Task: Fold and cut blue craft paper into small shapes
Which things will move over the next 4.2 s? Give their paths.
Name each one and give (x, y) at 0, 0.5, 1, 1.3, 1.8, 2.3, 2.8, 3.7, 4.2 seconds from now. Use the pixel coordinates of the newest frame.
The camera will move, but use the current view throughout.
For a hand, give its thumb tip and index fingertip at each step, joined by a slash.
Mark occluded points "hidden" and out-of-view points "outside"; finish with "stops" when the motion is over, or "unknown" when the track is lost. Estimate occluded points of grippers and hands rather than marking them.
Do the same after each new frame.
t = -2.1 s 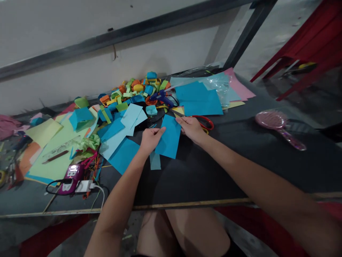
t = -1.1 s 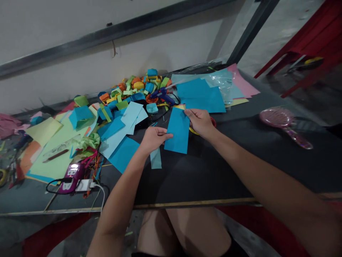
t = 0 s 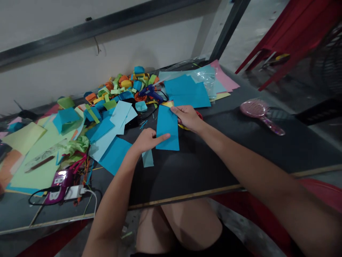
bright blue rectangular paper: (167, 128) (144, 111) (140, 111) (142, 111) (143, 110) (143, 111) (143, 112) (143, 115) (142, 115)
left hand: (170, 136)/(150, 143) (148, 117)/(151, 130) (145, 117)/(145, 131) (141, 115)/(139, 128) (145, 118)/(144, 126) (146, 119)/(144, 127) (145, 118)/(146, 127) (159, 128)/(152, 121) (159, 126)/(152, 123)
right hand: (171, 106)/(177, 118) (155, 129)/(162, 133) (158, 126)/(161, 130) (161, 121)/(166, 128) (163, 119)/(162, 121) (166, 116)/(166, 120) (166, 118)/(166, 115) (166, 117)/(167, 122) (166, 118)/(166, 124)

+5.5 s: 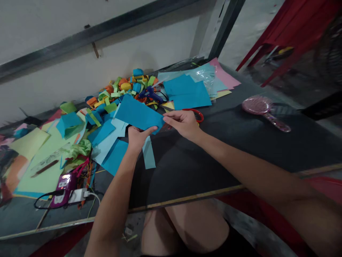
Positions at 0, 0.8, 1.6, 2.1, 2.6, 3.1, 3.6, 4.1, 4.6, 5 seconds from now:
bright blue rectangular paper: (140, 115) (146, 106) (146, 109) (144, 111) (143, 112) (144, 112) (142, 111) (156, 127) (156, 121) (150, 115)
left hand: (156, 128)/(149, 128) (156, 126)/(151, 131) (159, 124)/(154, 132) (143, 119)/(139, 128) (123, 115)/(123, 119) (120, 115)/(121, 117) (116, 114)/(121, 115) (144, 124)/(146, 120) (145, 124)/(147, 111) (149, 121)/(146, 123)
right hand: (163, 120)/(160, 117) (163, 116)/(163, 119) (155, 132)/(160, 134) (156, 132)/(161, 135) (156, 133)/(160, 135) (157, 133)/(161, 135) (156, 130)/(162, 133) (166, 113)/(162, 119) (162, 120)/(155, 113) (159, 124)/(155, 121)

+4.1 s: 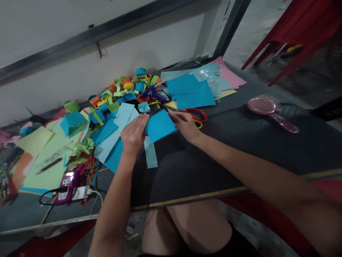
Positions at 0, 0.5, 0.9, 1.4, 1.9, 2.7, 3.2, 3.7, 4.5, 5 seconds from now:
bright blue rectangular paper: (159, 126) (159, 120) (154, 114) (147, 112) (132, 118) (139, 114) (136, 117) (146, 116) (156, 118) (159, 122)
left hand: (147, 123)/(149, 119) (148, 123)/(150, 110) (152, 120)/(149, 122) (144, 117)/(141, 126) (122, 116)/(124, 132) (146, 122)/(134, 129) (131, 117)/(133, 131) (151, 121)/(152, 125) (151, 120)/(142, 114) (158, 128)/(161, 125)
right hand: (170, 112)/(165, 118) (165, 119)/(158, 112) (162, 123)/(158, 120) (158, 131)/(163, 135) (160, 130)/(159, 133) (172, 121)/(172, 121) (149, 127)/(156, 135) (160, 120)/(164, 125) (166, 119)/(163, 120) (164, 123)/(161, 125)

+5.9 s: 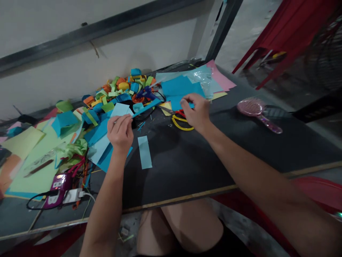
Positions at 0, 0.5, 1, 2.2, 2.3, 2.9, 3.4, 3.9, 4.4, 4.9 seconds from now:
bright blue rectangular paper: (152, 105) (161, 119) (156, 118) (155, 118) (154, 118) (152, 110) (160, 113) (159, 119) (156, 124) (158, 126)
left hand: (132, 122)/(134, 118) (152, 136)/(160, 131) (136, 117)/(136, 116) (134, 117)/(135, 121) (134, 117)/(134, 121) (138, 119)/(132, 114) (151, 131)/(155, 120) (153, 132)/(156, 129) (154, 134)/(158, 131) (155, 135)/(159, 132)
right hand: (178, 100)/(178, 107) (169, 104)/(170, 114) unknown

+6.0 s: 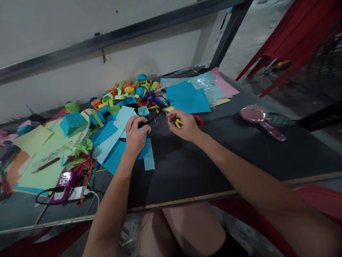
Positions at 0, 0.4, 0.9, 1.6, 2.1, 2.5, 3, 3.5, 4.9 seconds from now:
bright blue rectangular paper: (143, 148) (139, 149) (147, 136) (142, 123) (151, 126) (155, 126) (160, 127) (162, 128) (157, 119)
small pale blue paper strip: (149, 156) (149, 156) (155, 140) (157, 127) (157, 129) (157, 130) (166, 129) (166, 130) (158, 129)
left hand: (143, 126)/(147, 132) (131, 122)/(133, 121) (134, 125)/(141, 120) (141, 121)/(140, 121) (140, 119)/(139, 122) (150, 131)/(149, 120) (158, 133)/(161, 130) (161, 134)/(166, 132) (147, 130)/(152, 123)
right hand: (171, 125)/(167, 119) (150, 157)/(143, 147) (156, 141)/(154, 142) (170, 131)/(157, 123) (164, 124)/(164, 121) (164, 125)/(161, 127) (165, 129)/(163, 129) (166, 131)/(167, 129) (174, 113)/(172, 123)

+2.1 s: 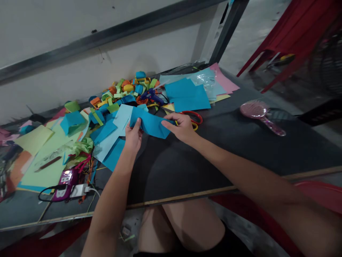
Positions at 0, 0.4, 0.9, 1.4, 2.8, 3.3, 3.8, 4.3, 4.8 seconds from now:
bright blue rectangular paper: (150, 124) (154, 124) (158, 125) (161, 125) (156, 117) (153, 117) (159, 128) (155, 119) (146, 117)
small pale blue paper strip: (155, 126) (155, 128) (164, 126) (164, 127) (156, 127) stops
left hand: (138, 117)/(138, 119) (149, 128)/(148, 117) (156, 130)/(160, 128) (160, 131)/(164, 129) (146, 128)/(151, 121) (149, 122)/(132, 113) (151, 129)/(155, 127) (142, 123)/(147, 117) (150, 122)/(148, 129)
right hand: (163, 121)/(163, 119) (163, 123)/(160, 124) (164, 127)/(162, 126) (165, 128)/(165, 127) (173, 110)/(171, 120) (165, 117)/(170, 121) (168, 111)/(166, 116) (160, 124)/(156, 122) (156, 128)/(158, 127)

